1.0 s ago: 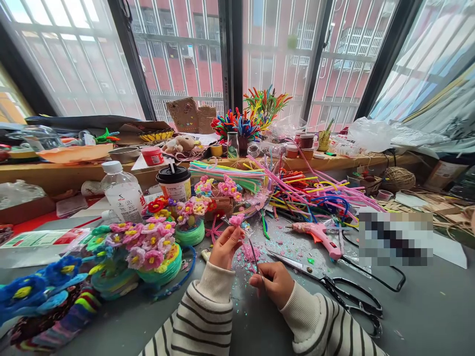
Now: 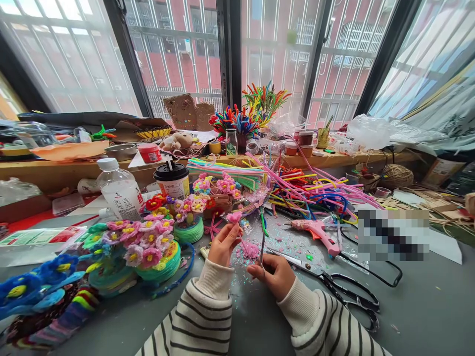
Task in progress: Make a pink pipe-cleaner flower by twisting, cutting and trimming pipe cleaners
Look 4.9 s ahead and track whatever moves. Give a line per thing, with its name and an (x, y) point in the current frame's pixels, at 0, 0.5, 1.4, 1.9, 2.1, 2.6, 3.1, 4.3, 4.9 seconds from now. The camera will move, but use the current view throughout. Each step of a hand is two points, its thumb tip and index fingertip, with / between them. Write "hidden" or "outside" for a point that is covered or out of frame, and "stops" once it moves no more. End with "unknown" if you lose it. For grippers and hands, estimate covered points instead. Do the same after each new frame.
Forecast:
pink pipe-cleaner flower with stem: (235, 220) (234, 219) (229, 218) (227, 216) (228, 216) (224, 216) (227, 219) (241, 219) (232, 216)
small metal scissors: (261, 257) (255, 262) (253, 269) (253, 267) (252, 271) (255, 263) (268, 248) (251, 272) (254, 268)
right hand: (247, 269)/(255, 280) (253, 276)/(248, 293) (242, 279)/(263, 292) (254, 282)/(250, 302) (249, 289)/(252, 302) (246, 275)/(262, 291) (265, 258)/(254, 277) (240, 294)/(258, 296) (241, 285)/(266, 290)

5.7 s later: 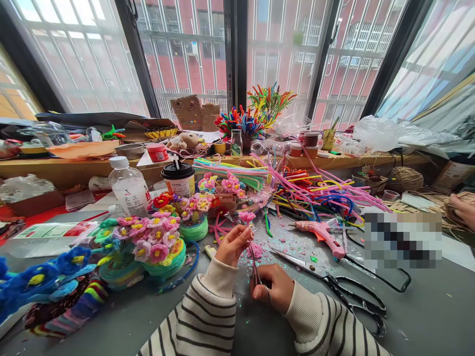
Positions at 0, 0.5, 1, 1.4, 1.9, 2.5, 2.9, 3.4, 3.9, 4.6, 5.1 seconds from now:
pink pipe-cleaner flower with stem: (246, 220) (242, 217) (242, 217) (245, 217) (239, 216) (239, 211) (236, 210) (238, 209) (240, 209) (237, 210) (235, 211)
small metal scissors: (256, 271) (258, 268) (257, 267) (257, 267) (265, 257) (263, 253) (257, 267) stops
left hand: (251, 231)/(249, 236) (247, 229)/(245, 232) (247, 230)/(246, 233) (250, 230)/(247, 234) (245, 227)/(244, 230) (250, 231)/(248, 229) (248, 230)/(245, 229) (249, 230)/(246, 230) (248, 229)/(244, 225) (249, 230)/(245, 230) (248, 230)/(242, 233)
right hand: (253, 292)/(256, 301) (247, 283)/(264, 294) (252, 281)/(263, 292) (245, 285)/(269, 288) (251, 269)/(263, 285) (256, 263)/(253, 284) (252, 284)/(252, 292) (245, 284)/(266, 290) (243, 283)/(271, 287) (253, 286)/(263, 295) (244, 285)/(269, 289)

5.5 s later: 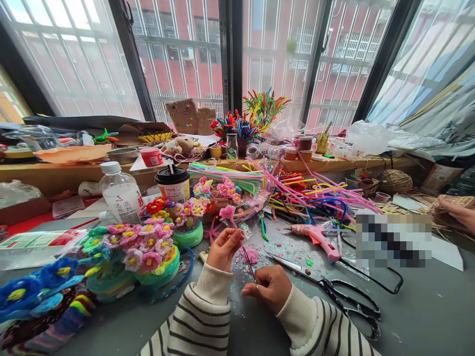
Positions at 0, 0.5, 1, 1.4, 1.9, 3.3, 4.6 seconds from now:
pink pipe-cleaner flower with stem: (228, 215) (235, 215) (235, 216) (230, 215) (238, 215) (237, 216) (222, 215)
right hand: (240, 290)/(266, 294) (251, 290)/(251, 306) (246, 293)/(263, 302) (249, 287)/(260, 301) (244, 295)/(264, 299) (248, 294)/(261, 300) (239, 292)/(266, 294)

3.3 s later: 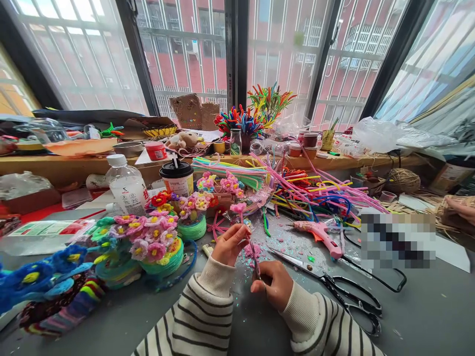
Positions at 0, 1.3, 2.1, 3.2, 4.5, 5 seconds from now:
pink pipe-cleaner flower with stem: (239, 211) (224, 210) (235, 208) (262, 212) stops
small metal scissors: (257, 266) (255, 268) (259, 258) (286, 229) (263, 250) (265, 251)
left hand: (244, 230)/(246, 231) (241, 226)/(237, 227) (243, 227)/(241, 225) (264, 247)/(262, 247) (262, 251)/(258, 253) (261, 253)/(257, 256)
right hand: (250, 286)/(262, 292) (241, 284)/(267, 287) (247, 269)/(266, 284) (277, 231)/(268, 241) (258, 264)/(258, 276) (260, 265)/(259, 280)

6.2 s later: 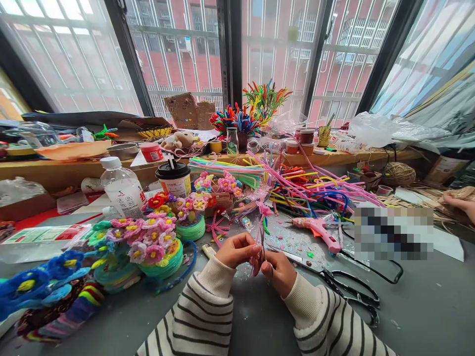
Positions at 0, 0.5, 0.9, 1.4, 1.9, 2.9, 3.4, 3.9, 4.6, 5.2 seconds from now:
left hand: (260, 247)/(252, 250) (261, 249)/(256, 251) (261, 250)/(257, 253) (263, 254)/(259, 257) (265, 255)/(256, 256) (264, 253)/(255, 254) (265, 254)/(257, 257) (264, 256)/(258, 258) (264, 256)/(259, 258) (262, 250)/(260, 253)
right hand: (265, 264)/(254, 277) (256, 265)/(258, 272) (260, 265)/(257, 276) (263, 262)/(257, 274) (261, 264)/(256, 272) (263, 261)/(256, 274) (262, 259)/(257, 274) (264, 259)/(257, 274) (260, 260)/(259, 275) (267, 260)/(260, 274)

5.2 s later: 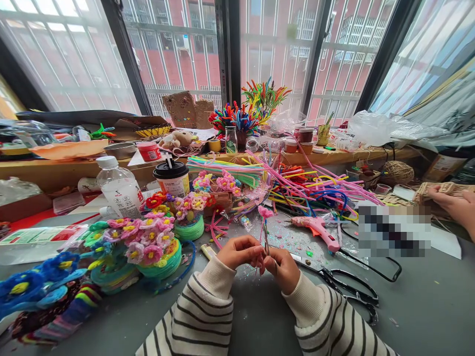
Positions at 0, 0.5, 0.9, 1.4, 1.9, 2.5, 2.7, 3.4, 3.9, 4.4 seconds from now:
pink pipe-cleaner flower with stem: (265, 215) (268, 215) (262, 217) (260, 217) (254, 221) (254, 222) (253, 222) (257, 218) (259, 219) (260, 216)
left hand: (262, 249)/(260, 253) (262, 250)/(260, 254) (263, 254)/(262, 256) (264, 251)/(261, 256) (261, 244)/(254, 245) (260, 245)/(252, 247) (260, 245)/(253, 246) (258, 242)/(256, 245) (258, 241)/(256, 247) (262, 248)/(259, 250)
right hand: (267, 260)/(259, 274) (262, 256)/(257, 269) (260, 257)/(257, 271) (260, 257)/(258, 271) (252, 261)/(264, 277) (255, 261)/(264, 277) (253, 260)/(267, 276) (258, 261)/(260, 279) (255, 262)/(262, 279) (257, 255)/(257, 268)

